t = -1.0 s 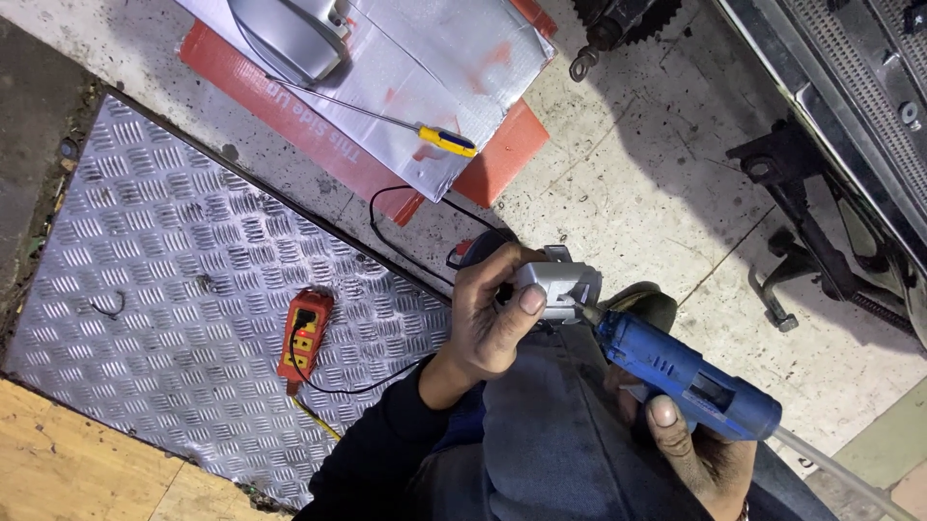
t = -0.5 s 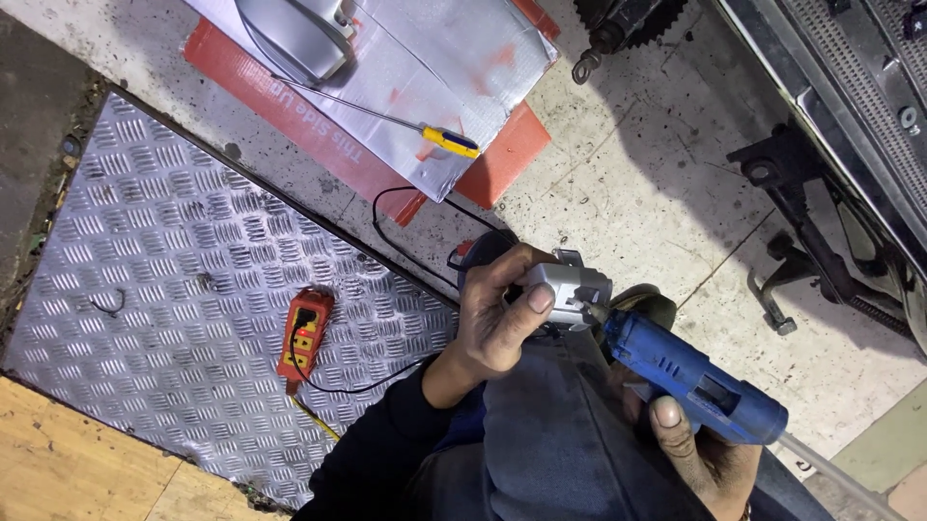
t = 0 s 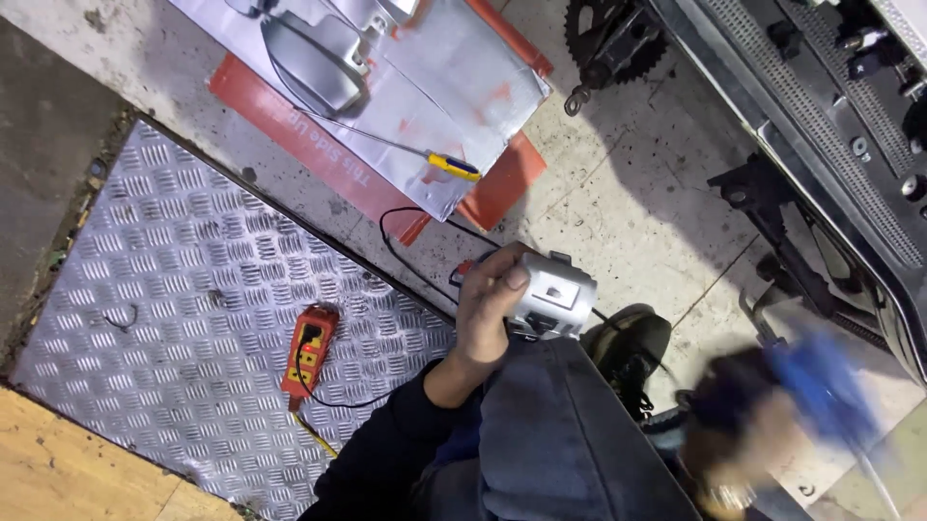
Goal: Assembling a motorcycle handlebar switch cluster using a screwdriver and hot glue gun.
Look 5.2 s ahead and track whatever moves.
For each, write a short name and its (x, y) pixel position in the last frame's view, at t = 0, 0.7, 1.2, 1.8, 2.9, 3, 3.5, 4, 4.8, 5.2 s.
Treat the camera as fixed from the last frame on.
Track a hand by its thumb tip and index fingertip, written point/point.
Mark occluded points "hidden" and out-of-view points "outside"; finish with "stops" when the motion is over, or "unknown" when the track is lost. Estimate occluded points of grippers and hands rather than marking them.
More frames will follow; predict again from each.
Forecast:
blue hot glue gun: (814, 388) (604, 234) stops
silver handlebar switch housing: (552, 297) (547, 274) (600, 278) (579, 292) (585, 307) (586, 307) (586, 309) (586, 312) (573, 297) (582, 298)
small black switch button: hidden hidden (500, 272) (535, 287) (588, 279) (591, 280) (598, 284) (601, 289) (570, 299) (577, 303)
left hand: (523, 273)/(542, 275) (528, 253)/(542, 247) (499, 291)/(518, 246) (537, 307)/(540, 265) (576, 295)/(579, 265) (581, 296)/(582, 267) (583, 297)/(588, 273) (587, 294)/(594, 280) (598, 323)/(572, 256) (606, 321)/(583, 260)
right hand: (693, 349)/(673, 351) (583, 308)/(573, 271) (629, 286)/(619, 265) (599, 306)/(601, 275) (589, 313)/(602, 281) (590, 313)/(602, 278) (593, 311)/(604, 276) (593, 313)/(599, 279) (583, 325)/(594, 295) (591, 324)/(605, 297)

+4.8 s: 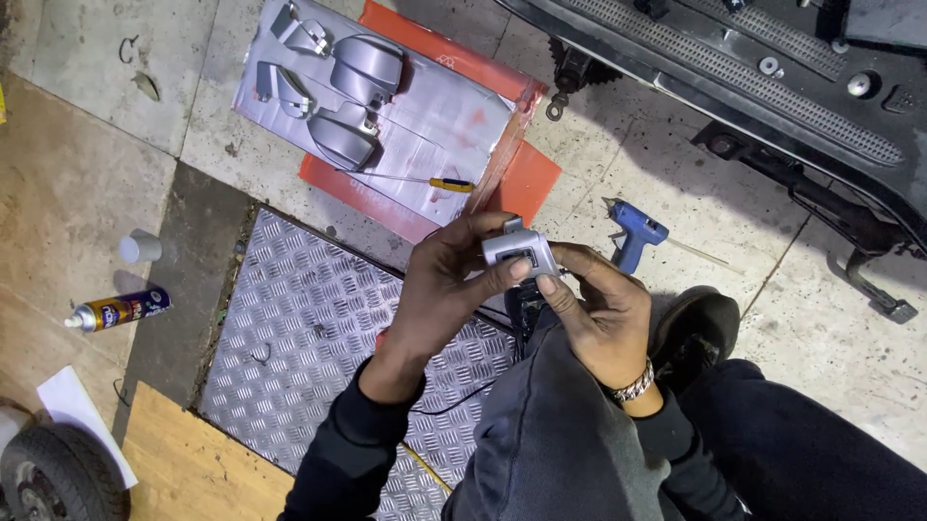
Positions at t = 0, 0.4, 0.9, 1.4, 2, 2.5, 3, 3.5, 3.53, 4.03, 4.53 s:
silver handlebar switch housing: (520, 258) (528, 257) (540, 292) (529, 290) (538, 280) (535, 257) (537, 246) (565, 206) (566, 204) (608, 206) outside
small black switch button: (517, 259) (525, 262) (533, 263) (530, 266) (541, 288) (532, 266) (540, 253) (568, 201) (569, 199) (613, 180) outside
left hand: (528, 270)/(512, 225) (535, 267)/(523, 226) (513, 252)/(527, 248) (532, 277)/(522, 246) (550, 300)/(524, 251) (536, 267)/(519, 230) (541, 259)/(521, 222) (558, 199)/(550, 192) (561, 196)/(552, 189) (584, 254)/(584, 225) (618, 245)/(603, 262)
right hand: (541, 282)/(545, 254) (549, 281)/(556, 255) (560, 283)/(565, 264) (544, 288)/(549, 265) (546, 310)/(564, 293) (544, 287)/(558, 274) (547, 281)/(559, 262) (571, 228)/(584, 211) (570, 226)/(585, 208) (630, 208)/(636, 197) outside

